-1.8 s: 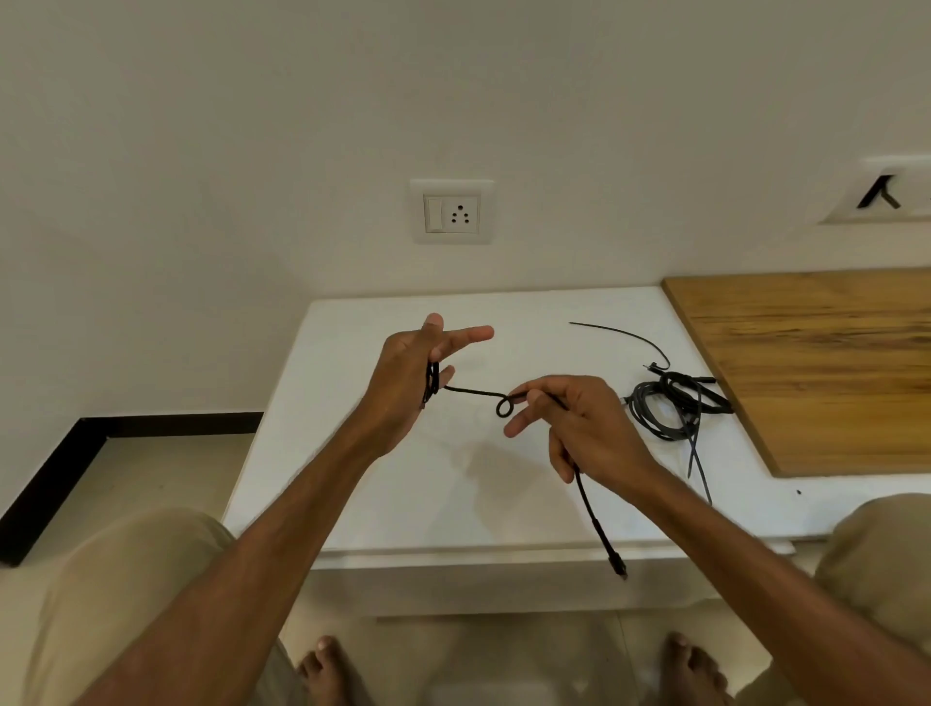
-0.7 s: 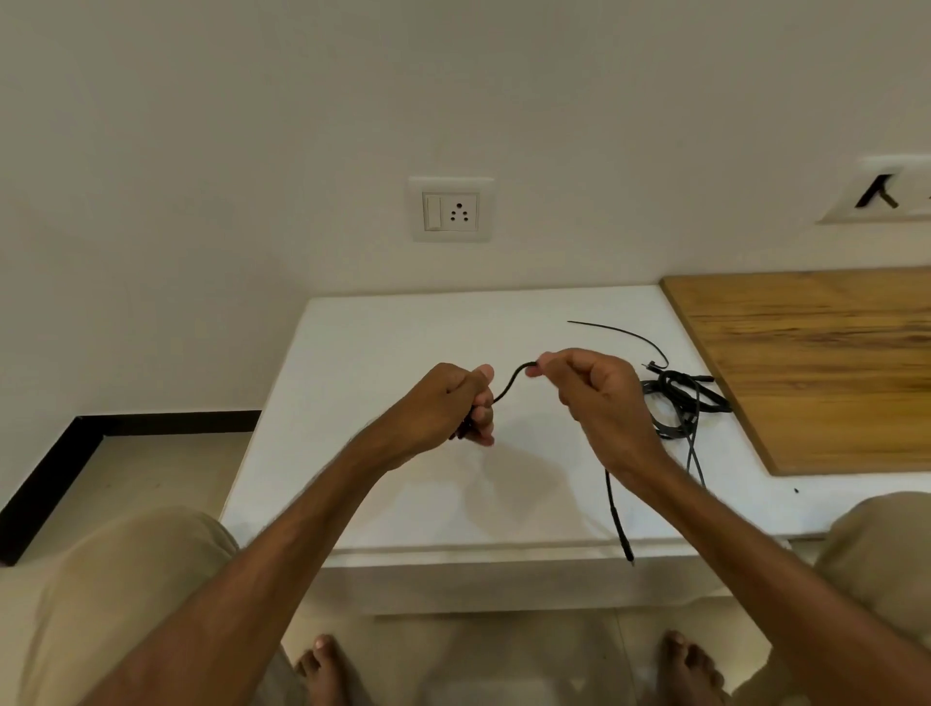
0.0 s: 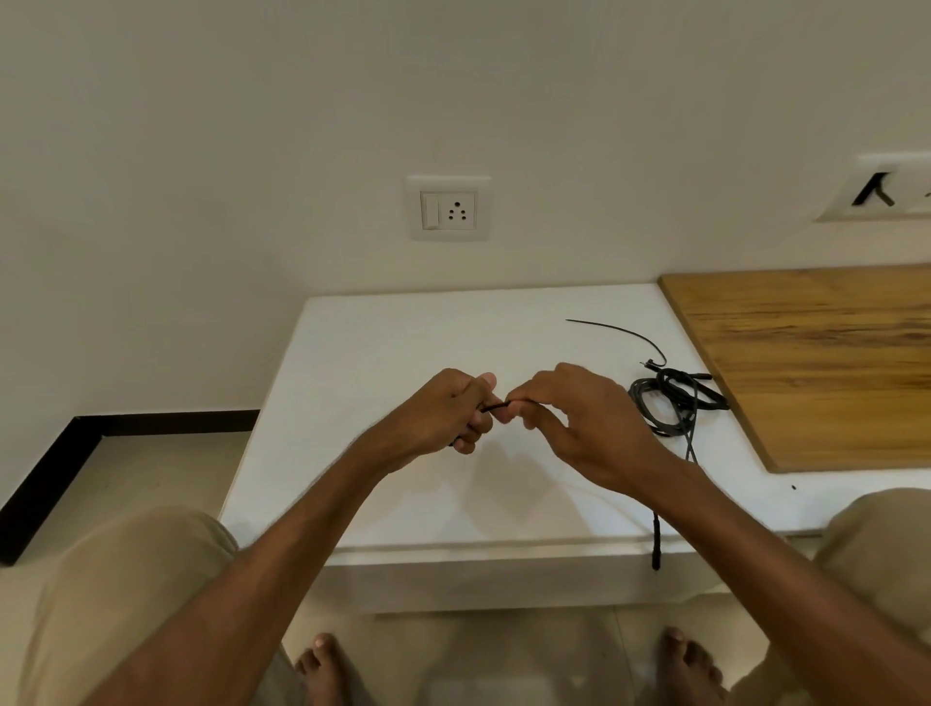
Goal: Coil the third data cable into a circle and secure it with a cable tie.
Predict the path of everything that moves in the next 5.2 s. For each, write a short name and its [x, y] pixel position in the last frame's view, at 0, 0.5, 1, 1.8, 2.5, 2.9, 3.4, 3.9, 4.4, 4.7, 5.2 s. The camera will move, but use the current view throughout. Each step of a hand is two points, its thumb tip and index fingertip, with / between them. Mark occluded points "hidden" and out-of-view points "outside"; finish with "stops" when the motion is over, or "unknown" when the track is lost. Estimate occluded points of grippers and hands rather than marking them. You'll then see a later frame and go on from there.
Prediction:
black data cable: [486, 410] [481, 414] [464, 398] [488, 416] [502, 425] [505, 416] [515, 445] [513, 429] [520, 409] [518, 398] [526, 412]
left hand: [496, 376]/[506, 427] [506, 363]/[483, 393] [482, 348]/[471, 377] [509, 371]/[514, 423] [508, 365]/[493, 411] [503, 374]/[492, 399] [511, 382]/[508, 407] [493, 393]/[496, 409] [491, 362]/[487, 392] [493, 354]/[488, 385] [505, 372]/[499, 393]
right hand: [519, 402]/[508, 413] [548, 396]/[526, 414] [490, 445]/[474, 463] [541, 380]/[521, 377] [533, 388]/[499, 377] [525, 368]/[501, 395] [529, 373]/[510, 392] [534, 409]/[530, 419] [527, 367]/[511, 390] [535, 361]/[543, 380] [533, 363]/[548, 401]

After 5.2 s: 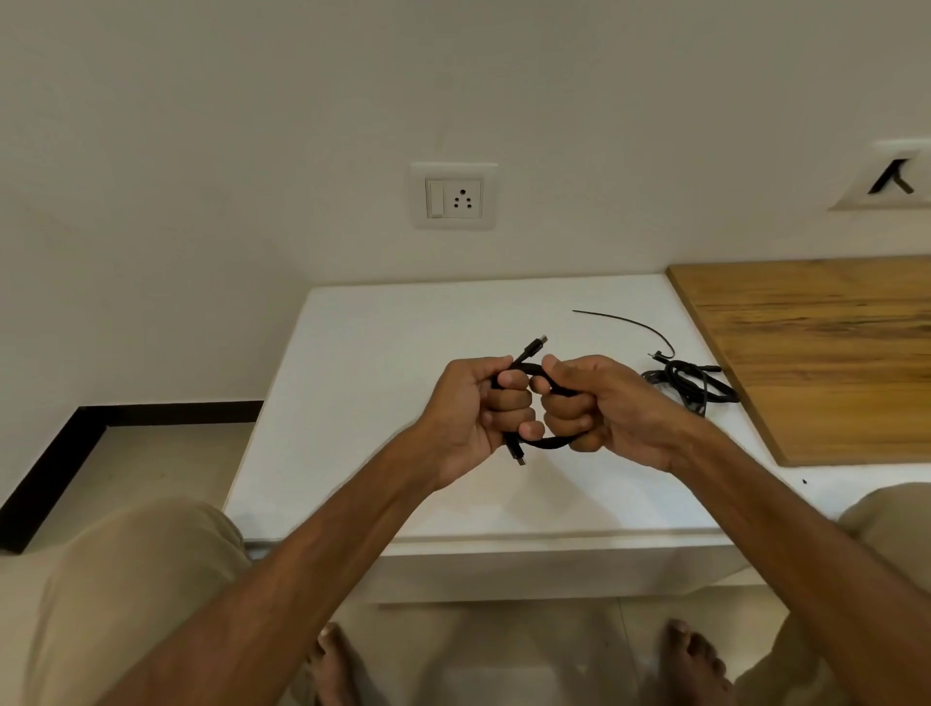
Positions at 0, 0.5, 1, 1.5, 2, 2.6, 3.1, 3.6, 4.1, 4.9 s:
black data cable: [534, 405] [528, 410] [515, 431] [528, 409] [525, 409] [522, 415] [522, 417] [481, 387] [427, 350] [497, 390]
black cable tie: [633, 322] [633, 322] [633, 322] [633, 322] [633, 322] [633, 322] [621, 310] [517, 310] [479, 394] [472, 348]
left hand: [512, 364]/[506, 385] [511, 372]/[510, 392] [513, 388]/[515, 411] [512, 373]/[535, 405] [508, 386]/[514, 409] [508, 393]/[513, 412] [506, 395]/[511, 418] [460, 369]/[467, 388] [404, 335]/[420, 354] [486, 363]/[449, 336]
right hand: [541, 355]/[556, 393] [540, 371]/[568, 393] [527, 387]/[509, 397] [550, 369]/[534, 388] [554, 367]/[535, 384] [658, 340]/[659, 355] [619, 333]/[630, 351] [536, 338]/[538, 337] [502, 403]/[509, 411] [505, 383]/[504, 376]

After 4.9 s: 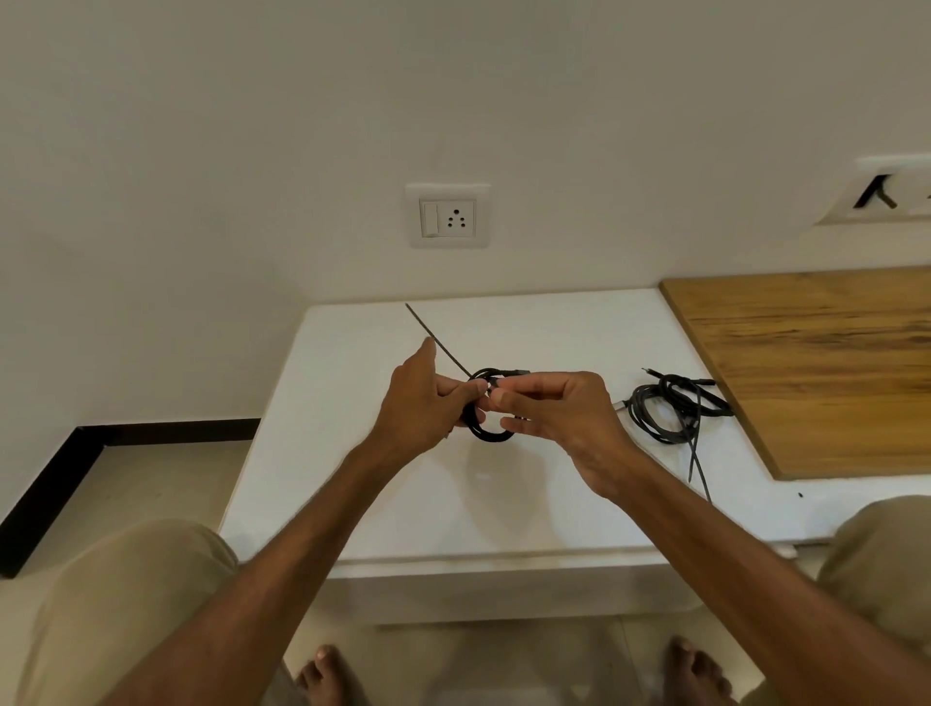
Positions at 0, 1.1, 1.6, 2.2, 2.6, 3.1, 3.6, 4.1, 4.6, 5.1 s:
black data cable: [492, 406] [503, 442] [497, 436] [492, 411] [499, 426] [499, 429] [496, 428] [499, 428] [499, 425] [488, 438]
black cable tie: [463, 368] [500, 386] [489, 390] [498, 405] [492, 381] [490, 382] [491, 387] [495, 391] [498, 385] hidden
left hand: [480, 380]/[444, 354] [487, 401]/[503, 410] [482, 396]/[505, 408] [480, 379]/[495, 386] [489, 382]/[504, 388] [483, 383]/[511, 386] [483, 389]/[512, 395] [491, 395]/[503, 413] [495, 389]/[511, 401] [478, 396]/[493, 425]
right hand: [499, 400]/[498, 393] [508, 395]/[497, 389] [505, 387]/[497, 379] [512, 396]/[514, 383] [507, 388]/[502, 380] [506, 387]/[498, 379] [506, 393]/[497, 384] [513, 384]/[502, 387] [514, 387]/[503, 390] [491, 386]/[486, 367]

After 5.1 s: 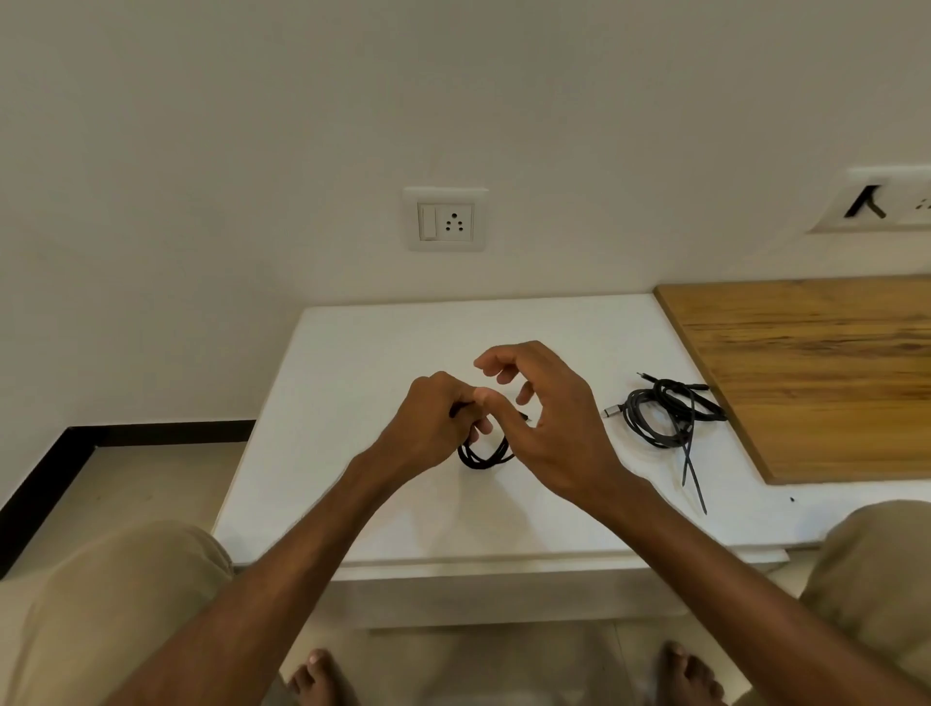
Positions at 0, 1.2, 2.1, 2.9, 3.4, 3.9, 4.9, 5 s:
black data cable: [484, 441] [549, 440] [501, 436] [517, 443] [505, 438] [508, 440] [508, 415] [508, 410]
black cable tie: hidden [648, 370] [534, 457] [519, 454] [476, 367] [502, 401] [521, 445] [516, 438]
left hand: [474, 399]/[489, 428] [504, 427]/[525, 431] [494, 399]/[506, 414] [500, 396]/[510, 401] [491, 396]/[489, 399] [493, 404]/[497, 400] [490, 409]/[487, 405] [489, 400]/[484, 396]
right hand: [487, 389]/[483, 370] [551, 383]/[590, 378] [512, 408]/[507, 422] [521, 411]/[520, 433] [511, 411]/[505, 429] [513, 408]/[504, 425] [522, 411]/[516, 407] [526, 410]/[519, 405]

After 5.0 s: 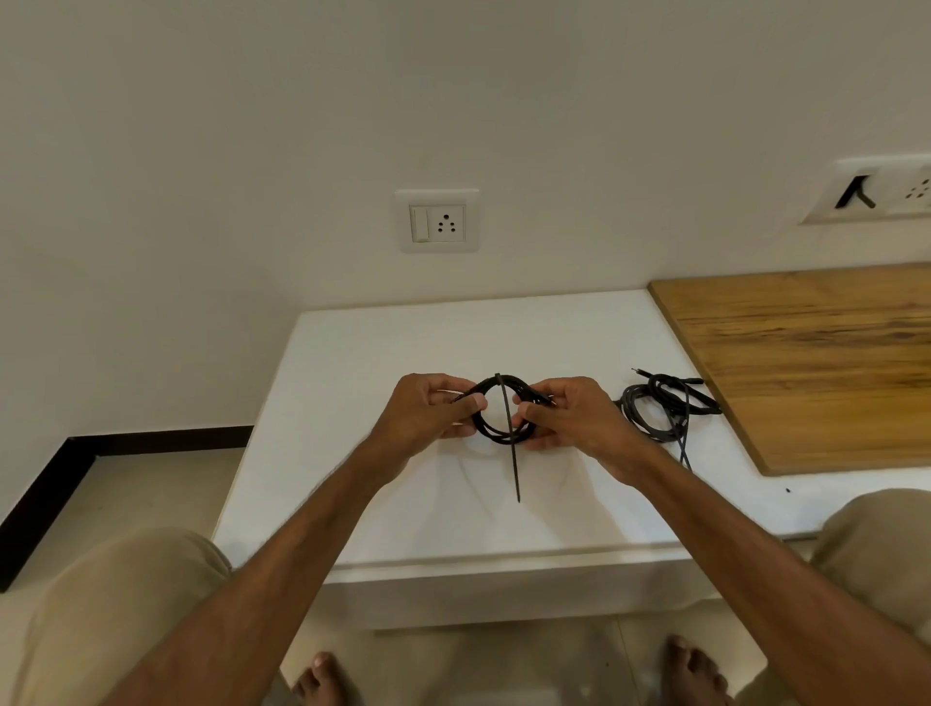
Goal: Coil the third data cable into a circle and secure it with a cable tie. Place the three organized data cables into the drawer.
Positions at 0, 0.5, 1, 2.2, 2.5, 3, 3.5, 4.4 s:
black data cable: [503, 409] [506, 388] [502, 399] [474, 392] stops
black cable tie: [511, 437] [519, 420] [513, 424] [482, 402] stops
coiled grey braided cable: [653, 412] [653, 412] [653, 412] [638, 404] [568, 414] [545, 371] [548, 379] [548, 379]
white drawer: [503, 592] [503, 592] [503, 592] [503, 592] [503, 592] [503, 592] [503, 592] [507, 611]
left hand: [484, 400]/[479, 396] [494, 407]/[495, 406] [487, 411]/[484, 415] [430, 387]/[433, 381] [439, 401]/[447, 395] [433, 416]/[445, 409] [480, 486]/[480, 465] [476, 654]/[505, 606]
right hand: [521, 409]/[514, 403] [529, 393]/[523, 394] [528, 399]/[524, 402] [636, 448]/[626, 420] [576, 448]/[547, 417] [563, 406]/[548, 384] [560, 512]/[546, 489] [582, 610]/[556, 588]

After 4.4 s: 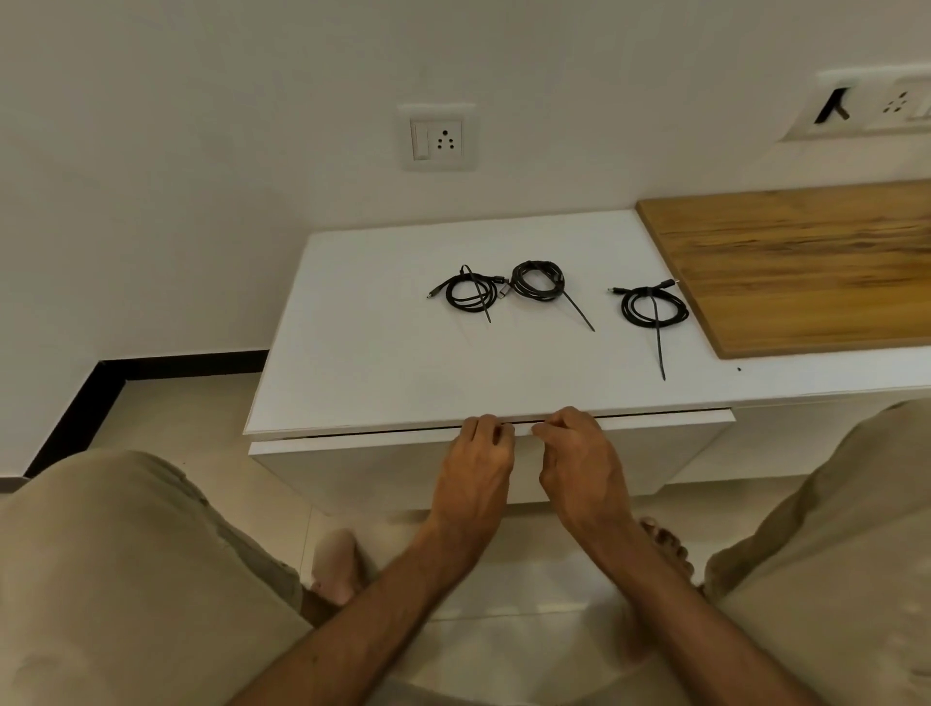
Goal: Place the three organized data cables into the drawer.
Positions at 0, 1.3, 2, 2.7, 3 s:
black data cable: [470, 291] [470, 291] [470, 291] [477, 290] [474, 325]
black cable tie: [479, 293] [479, 293] [479, 293] [478, 291] [476, 332]
coiled grey braided cable: [537, 280] [537, 280] [537, 280] [534, 281] [527, 316]
white drawer: [498, 463] [508, 540] [505, 554] stops
left hand: [472, 493]/[496, 458] [494, 537]/[500, 532] [483, 349]/[490, 358] [464, 290]/[446, 287] [439, 326]/[436, 311]
right hand: [559, 463]/[538, 445] [518, 535]/[516, 532] [558, 344]/[549, 341] [553, 282]/[560, 277] [558, 322]/[559, 311]

